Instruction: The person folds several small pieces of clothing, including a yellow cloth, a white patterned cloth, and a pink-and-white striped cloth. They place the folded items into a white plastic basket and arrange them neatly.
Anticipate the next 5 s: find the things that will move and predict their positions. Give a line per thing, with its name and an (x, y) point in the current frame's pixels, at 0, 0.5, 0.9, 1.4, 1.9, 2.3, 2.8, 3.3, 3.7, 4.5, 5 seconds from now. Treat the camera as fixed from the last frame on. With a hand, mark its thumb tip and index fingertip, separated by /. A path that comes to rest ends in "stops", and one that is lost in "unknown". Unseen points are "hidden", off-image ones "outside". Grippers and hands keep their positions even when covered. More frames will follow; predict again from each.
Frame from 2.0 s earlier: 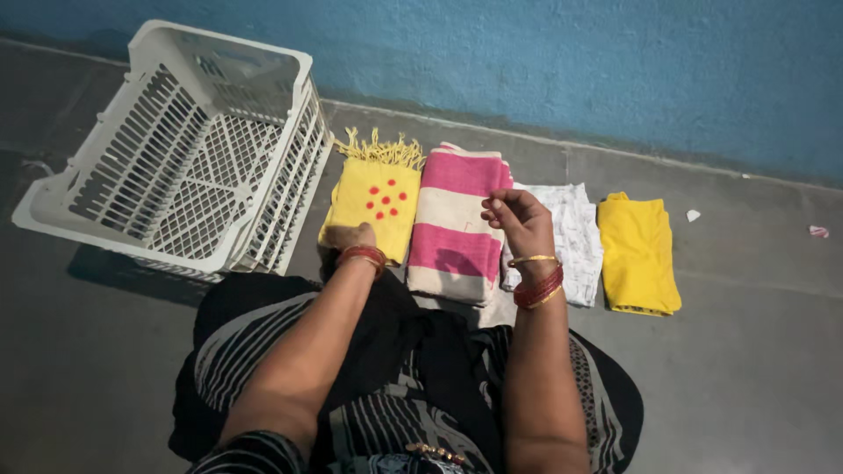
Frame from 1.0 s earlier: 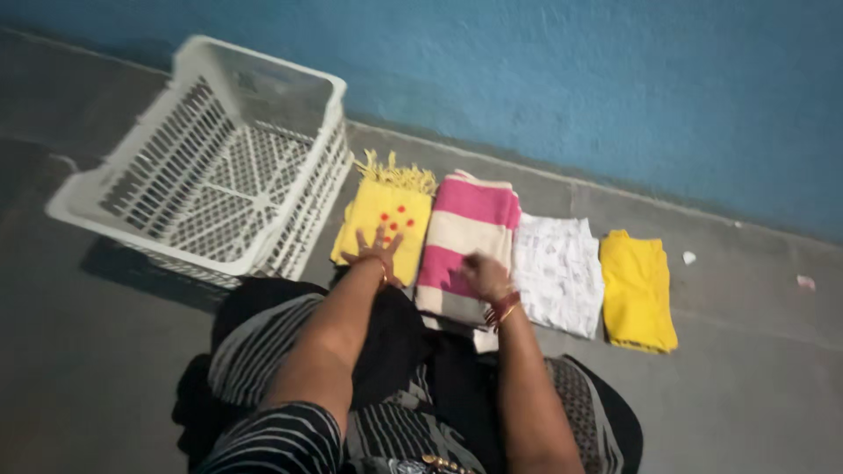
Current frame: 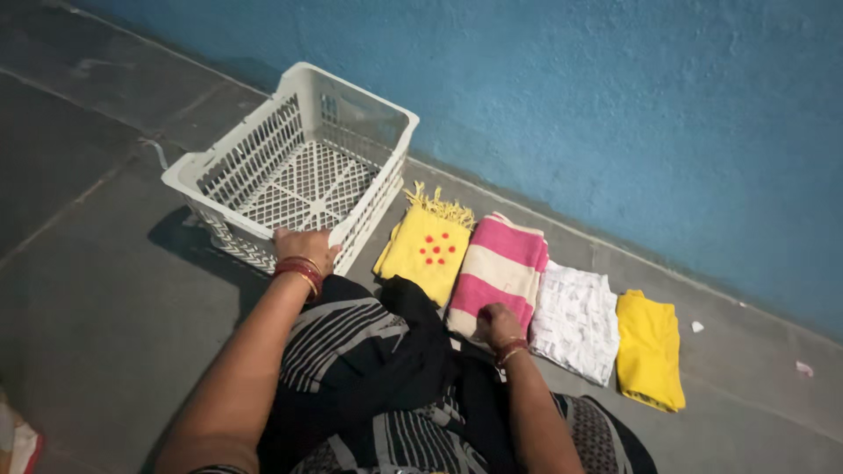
yellow fringed cloth with red dots: (427, 249) (427, 249) (427, 249) (427, 249) (433, 253) (434, 249) (433, 177) (322, 160) (349, 170) (329, 197) (329, 197)
left hand: (337, 247)/(327, 248) (338, 248)/(327, 246) (403, 242)/(401, 211) (399, 267)/(382, 254) (410, 269)/(393, 265) (418, 248)/(412, 242) (394, 160)/(404, 141) (316, 139)/(314, 124) (313, 180)/(307, 171) (459, 291)/(448, 276) (441, 306)/(433, 308)
right hand: (479, 315)/(480, 307) (477, 322)/(479, 309) (465, 334)/(477, 308) (469, 328)/(476, 315) (470, 325)/(479, 313) (467, 324)/(476, 314) (470, 319)/(478, 315) (473, 323)/(486, 315) (474, 328)/(485, 323) (482, 314)/(491, 313) (480, 310)/(496, 311)

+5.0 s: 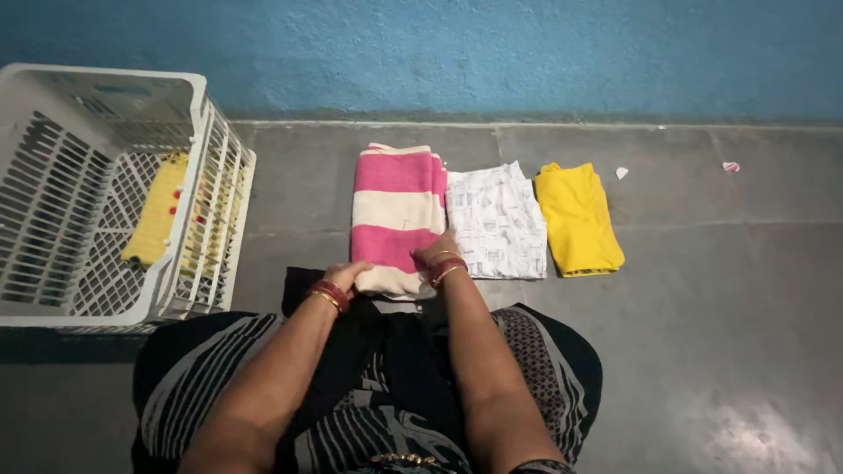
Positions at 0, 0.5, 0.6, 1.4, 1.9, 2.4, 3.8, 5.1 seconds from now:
pink-and-white striped cloth: (398, 221) (396, 216) (395, 216) (386, 217) (266, 176) outside (111, 236) (111, 236)
white patterned cloth: (497, 224) (497, 224) (497, 224) (497, 224) (497, 224) (497, 224) (497, 224) (416, 240)
left hand: (371, 264)/(367, 267) (328, 229)/(362, 235) (334, 228)/(367, 237) (362, 243)/(369, 237) (221, 170)/(253, 155) outside (325, 248)/(320, 235) (373, 284)/(367, 277)
right hand: (412, 251)/(431, 243) (410, 238)/(421, 248) (409, 238)/(419, 248) (396, 232)/(393, 234) (435, 207)/(425, 220) (435, 227)/(431, 238) (407, 263)/(416, 258) (417, 236)/(430, 226)

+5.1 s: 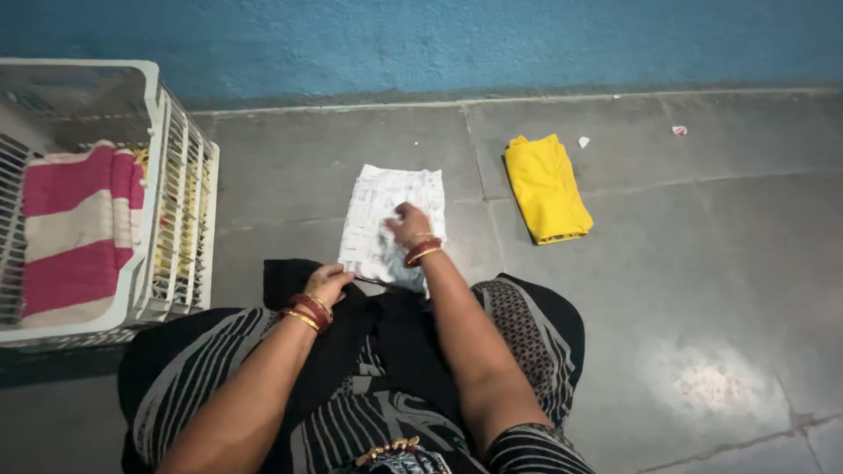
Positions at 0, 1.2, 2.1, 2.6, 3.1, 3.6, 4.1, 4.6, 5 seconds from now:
white patterned cloth: (393, 225) (315, 223) outside (141, 236) (124, 236) stops
plain yellow cloth: (547, 188) (547, 188) (547, 188) (547, 188) (547, 188) (554, 182) (554, 187) (451, 220) (398, 226)
left hand: (351, 274)/(344, 267) (327, 236)/(336, 230) outside (60, 222)/(41, 218) (311, 258)/(306, 224) (367, 331)/(369, 313) (374, 327)/(374, 311) (384, 327)/(383, 310) (388, 322)/(384, 311)
right hand: (392, 221)/(404, 211) (331, 269)/(318, 237) (422, 246)/(426, 235) (423, 253)/(424, 243) (405, 249)/(411, 242) (520, 207)/(526, 200) (522, 220)/(534, 208) (424, 236)/(429, 228) (446, 222)/(454, 223)

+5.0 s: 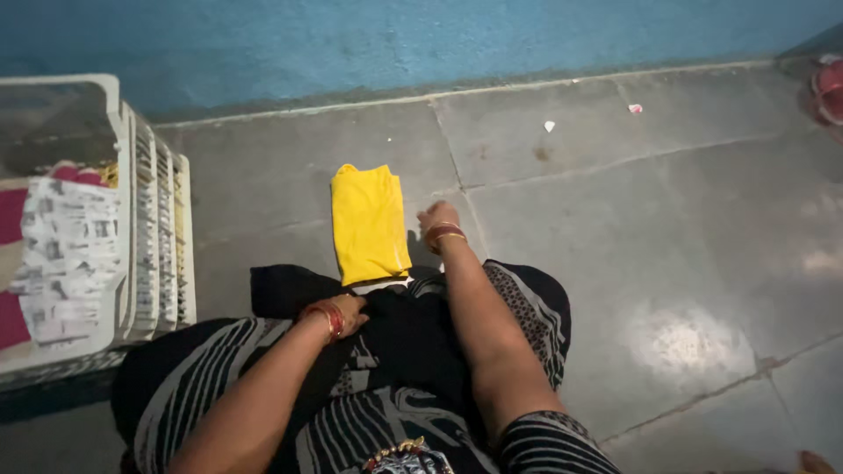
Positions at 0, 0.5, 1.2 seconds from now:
plain yellow cloth: (369, 224) (372, 224) (310, 240)
left hand: (366, 319)/(362, 310) (367, 289)/(361, 277) (324, 247)/(322, 243)
right hand: (416, 216)/(424, 217) (381, 255)/(396, 248) (330, 308)/(312, 275)

